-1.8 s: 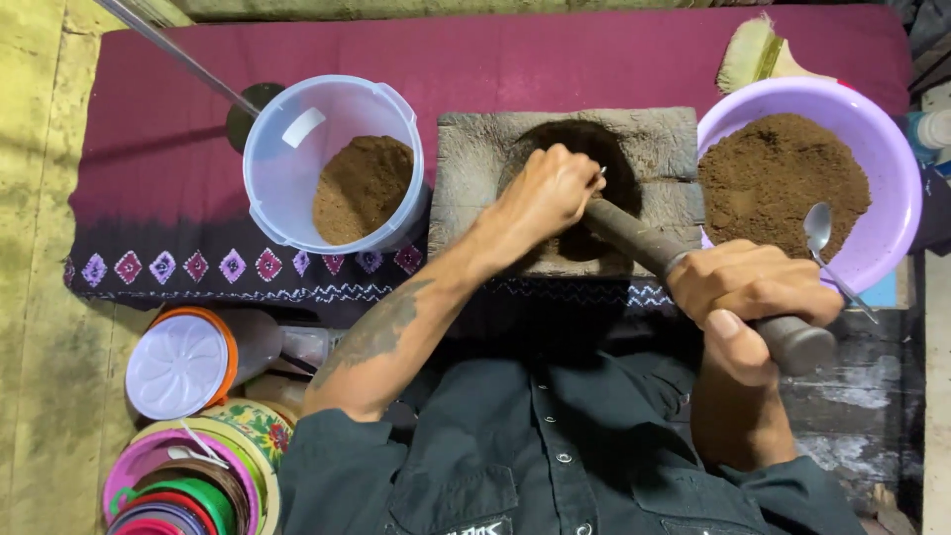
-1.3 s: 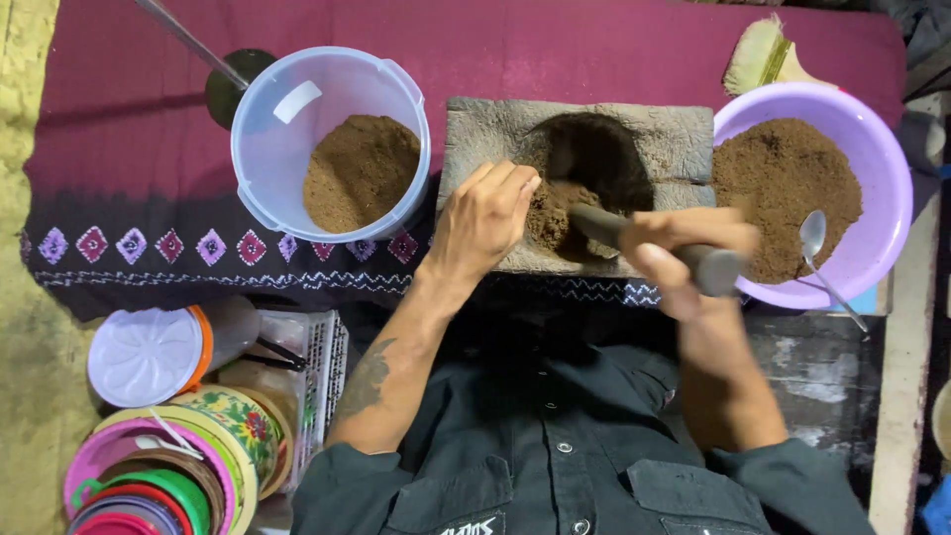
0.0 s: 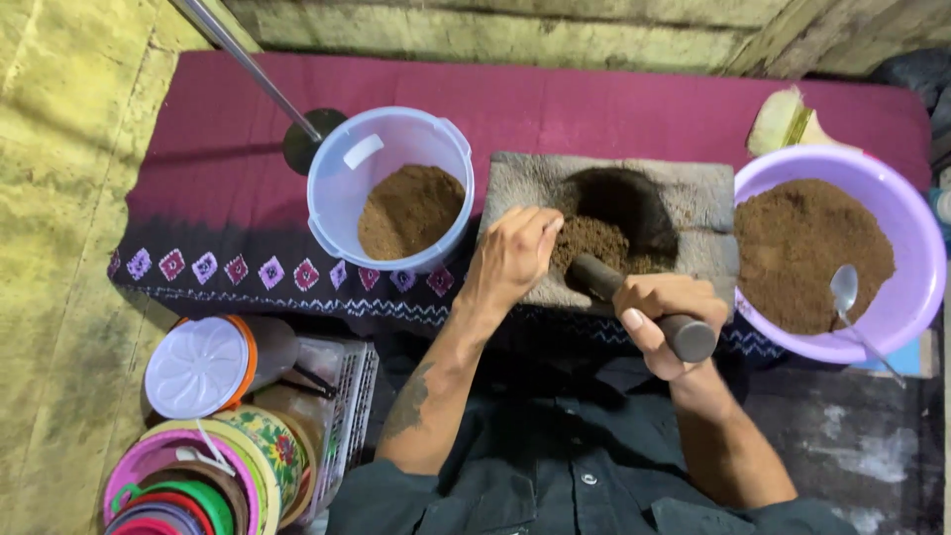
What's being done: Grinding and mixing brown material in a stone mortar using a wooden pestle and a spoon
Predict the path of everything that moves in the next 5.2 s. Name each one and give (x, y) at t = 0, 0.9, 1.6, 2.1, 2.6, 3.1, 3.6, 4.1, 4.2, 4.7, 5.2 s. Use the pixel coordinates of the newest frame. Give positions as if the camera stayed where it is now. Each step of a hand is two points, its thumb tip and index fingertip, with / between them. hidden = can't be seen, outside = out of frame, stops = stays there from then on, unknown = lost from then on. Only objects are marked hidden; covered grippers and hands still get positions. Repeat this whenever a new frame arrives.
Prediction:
wooden pestle: (636, 303) (636, 302) (755, 317) (782, 309) (684, 276) (644, 285) (617, 288) (720, 309) (726, 310) (766, 298) (702, 288)
small metal spoon: (562, 221) (557, 218) (609, 178) (595, 223) (563, 217) (562, 218) (564, 218) (581, 189) (599, 177) (580, 229) (565, 223)
left hand: (558, 223)/(563, 220) (551, 218)/(559, 214) (615, 189)/(606, 209) (592, 225)/(596, 217) (558, 221)/(564, 217) (553, 220)/(560, 218) (557, 228)/(560, 216) (588, 192)/(574, 214) (606, 189)/(596, 201) (586, 232)/(596, 220) (556, 233)/(567, 224)
right hand: (617, 306)/(642, 340) (641, 310)/(673, 335) (769, 350)/(781, 369) (792, 331)/(813, 351) (690, 271)/(700, 302) (630, 285)/(652, 316) (599, 288)/(628, 317) (719, 318)/(742, 349) (730, 317)/(747, 343) (751, 303)/(802, 333) (698, 288)/(719, 328)

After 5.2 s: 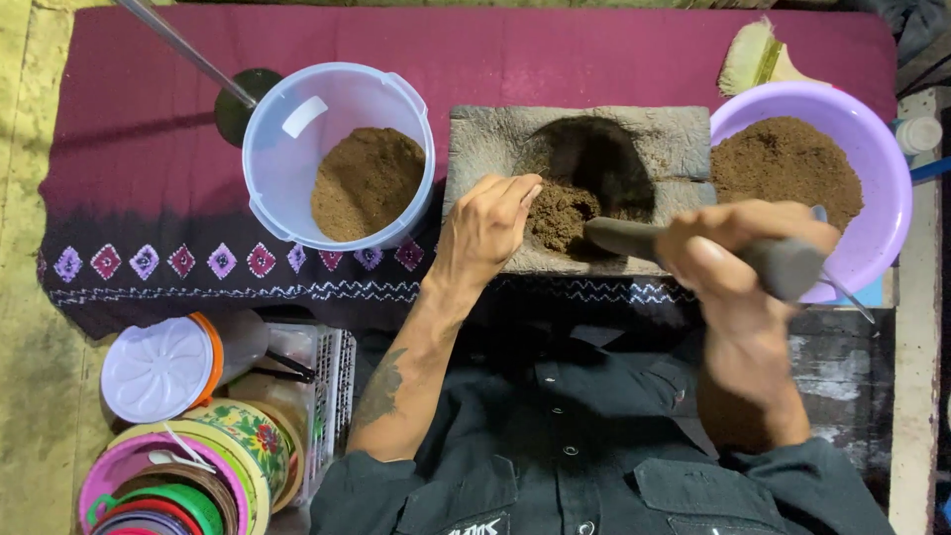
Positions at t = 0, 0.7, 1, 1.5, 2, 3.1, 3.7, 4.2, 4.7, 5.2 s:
wooden pestle: (695, 250) (676, 290) (614, 272) (626, 278) (803, 305) (648, 253) (618, 253) (623, 247) (644, 258) (719, 293)
small metal spoon: (538, 183) (536, 179) (535, 181) (533, 177) (618, 151) (541, 183) (535, 181) (533, 177) (533, 178) (548, 156)
left hand: (529, 194)/(540, 183) (530, 192)/(534, 179) (530, 191)/(537, 180) (522, 186)/(527, 177) (604, 161)/(601, 185) (529, 200)/(543, 185) (530, 196)/(539, 183) (523, 196)/(532, 181) (526, 193)/(533, 178) (546, 155)/(541, 148)
right hand: (692, 251)/(713, 290) (671, 318)/(691, 349) (589, 291)/(621, 320) (605, 315)/(628, 341) (816, 387)/(794, 375) (632, 255)/(653, 291) (608, 269)/(633, 297) (595, 261)/(628, 290) (611, 282)/(642, 313) (722, 342)/(739, 353)

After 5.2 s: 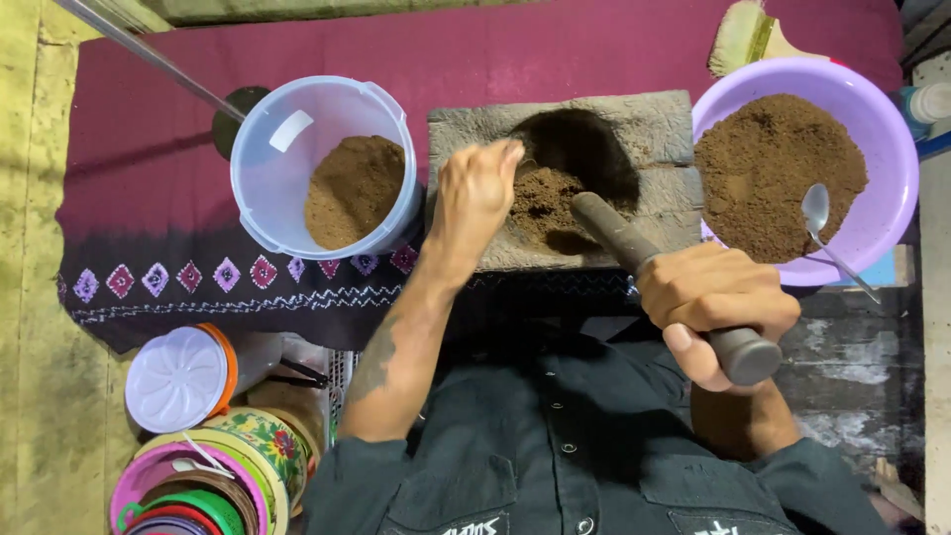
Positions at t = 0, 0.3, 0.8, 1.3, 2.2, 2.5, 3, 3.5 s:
wooden pestle: (666, 279) (680, 285) (644, 246) (647, 270) (574, 274) (551, 261) (539, 258) (537, 262)
small metal spoon: (520, 152) (583, 134) (507, 180) (506, 173) (508, 177) (512, 184) (511, 172) (534, 168)
left hand: (517, 151)/(514, 144) (586, 147)/(573, 160) (495, 188)/(500, 171) (489, 181)/(501, 176) (493, 188)/(502, 182) (496, 186)/(508, 179) (496, 188)/(507, 173) (518, 181)/(530, 166)
right hand: (665, 328)/(692, 338) (679, 325)/(702, 342) (617, 252)/(674, 287) (635, 292)/(667, 328) (549, 297)/(596, 328) (527, 286)/(560, 312) (501, 287)/(537, 312) (538, 364)/(500, 280)

